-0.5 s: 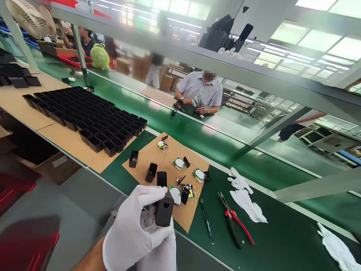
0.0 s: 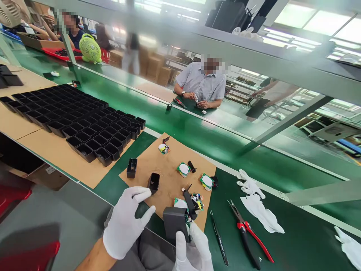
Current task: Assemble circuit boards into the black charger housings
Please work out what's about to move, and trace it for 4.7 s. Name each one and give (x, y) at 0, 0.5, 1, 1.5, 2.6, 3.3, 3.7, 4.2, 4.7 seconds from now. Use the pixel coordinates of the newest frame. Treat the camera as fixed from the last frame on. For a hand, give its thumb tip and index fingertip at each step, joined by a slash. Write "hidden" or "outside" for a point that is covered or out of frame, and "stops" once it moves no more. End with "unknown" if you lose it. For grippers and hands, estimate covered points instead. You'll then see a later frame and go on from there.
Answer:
black charger housing: (175, 224) (163, 204) (160, 206) (160, 206) (155, 209) stops
circuit board with plug cap: (188, 211) (164, 202) (163, 203) (163, 203) (157, 203) stops
left hand: (149, 205)/(152, 196) (144, 196)/(153, 185) (161, 205)/(159, 192) (155, 202)/(159, 193) (149, 200)/(152, 198) (147, 202)/(149, 198) (147, 201)/(149, 198) (150, 201)/(149, 196) (151, 201)/(151, 194)
right hand: (177, 230)/(188, 221) (162, 208)/(171, 199) (163, 210)/(170, 197) (163, 209)/(166, 197) (157, 212)/(156, 202) (157, 211)/(167, 199) (156, 210)/(162, 200) (156, 209)/(163, 200) (159, 211)/(156, 201)

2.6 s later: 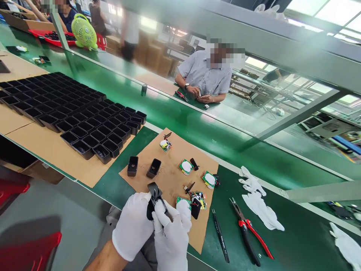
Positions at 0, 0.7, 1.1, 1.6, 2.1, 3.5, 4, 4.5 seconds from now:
black charger housing: (157, 210) (156, 208) (155, 206) (155, 205) (155, 206) (159, 202) (160, 200) (216, 234)
circuit board with plug cap: (159, 204) (158, 204) (157, 203) (157, 202) (157, 202) (162, 201) (163, 197) (214, 208)
left hand: (151, 201)/(154, 199) (149, 203)/(150, 198) (148, 201)/(151, 199) (152, 201)/(151, 196) (153, 201)/(153, 195) (141, 204)/(148, 196) (149, 202)/(156, 188) (162, 215)/(158, 196)
right hand: (160, 213)/(158, 203) (159, 213)/(171, 201) (159, 211)/(165, 201) (159, 211)/(166, 202) (162, 212)/(159, 202) (165, 207)/(173, 196) (160, 207)/(163, 193) (210, 228)/(200, 207)

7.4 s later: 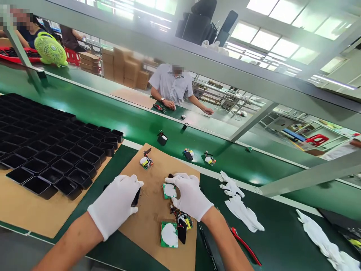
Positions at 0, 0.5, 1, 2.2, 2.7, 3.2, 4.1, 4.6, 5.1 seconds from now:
black charger housing: (135, 196) (156, 225) (152, 219) (150, 218) (148, 215) stops
circuit board with plug cap: (170, 190) (175, 196) (165, 201) hidden (159, 214) (157, 213) (163, 220) (159, 216) (156, 211)
left hand: (133, 205)/(142, 185) (163, 210)/(169, 198) (171, 218)/(170, 198) (157, 233)/(156, 193) (157, 231)/(154, 189) (156, 233)/(154, 190) (155, 234)/(154, 191) (154, 232)/(154, 191) (155, 231)/(154, 190)
right hand: (176, 200)/(165, 181) (169, 204)/(173, 181) (167, 204)/(162, 191) unknown

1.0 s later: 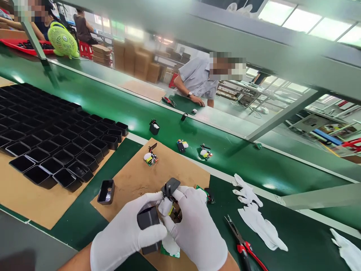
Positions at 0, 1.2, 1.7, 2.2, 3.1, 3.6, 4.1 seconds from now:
black charger housing: (149, 229) (149, 223) (147, 220) stops
circuit board with plug cap: (168, 205) hidden (159, 220) (157, 219) (164, 228) (159, 223) (156, 218)
left hand: (172, 231)/(173, 204) (156, 241)/(158, 195) (157, 238)/(156, 191) (156, 240)/(156, 192) (154, 241)/(155, 193) (154, 238)/(155, 193) (154, 237)/(156, 192)

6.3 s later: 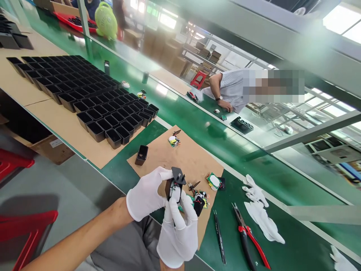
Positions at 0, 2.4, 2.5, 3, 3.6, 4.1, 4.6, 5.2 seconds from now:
black charger housing: (173, 190) (177, 195) (177, 193) (179, 199) (180, 202) (178, 206) (177, 208) (178, 209)
circuit board with plug cap: (176, 190) (180, 177) (184, 176) (182, 182) (183, 184) (180, 187) (180, 191) (180, 192)
black tweezers: (219, 237) (219, 237) (219, 237) (219, 239) (200, 236) (195, 237) (188, 236) (186, 237)
left hand: (173, 192)/(180, 175) (184, 190)/(182, 192) (181, 189)/(182, 191) (184, 200)/(177, 190) (182, 206)/(180, 197) (179, 211)/(177, 198) (177, 213)/(174, 200) (176, 211)/(176, 200)
right hand: (171, 202)/(169, 194) (180, 206)/(172, 191) (183, 217)/(181, 207) (218, 226)/(218, 228) (203, 227)/(199, 212) (204, 225)/(194, 213) (192, 224)/(183, 200) (190, 221)/(182, 201)

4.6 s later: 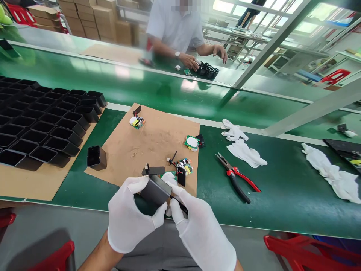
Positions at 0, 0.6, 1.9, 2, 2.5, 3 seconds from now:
circuit board with plug cap: (153, 172) (154, 173) (154, 164) (155, 165) (152, 167) (154, 171)
black tweezers: (183, 207) (183, 207) (191, 210) (192, 210) (186, 207) (184, 210)
left hand: (158, 196)/(148, 186) (157, 194)/(150, 185) (152, 185)/(152, 174) (154, 186)/(153, 176) (155, 196)/(149, 180) (154, 198)/(146, 182)
right hand: (176, 199)/(164, 178) (174, 196)/(164, 179) (178, 201)/(169, 194) (177, 201)/(169, 195) (176, 196)/(168, 180) (173, 198)/(161, 184)

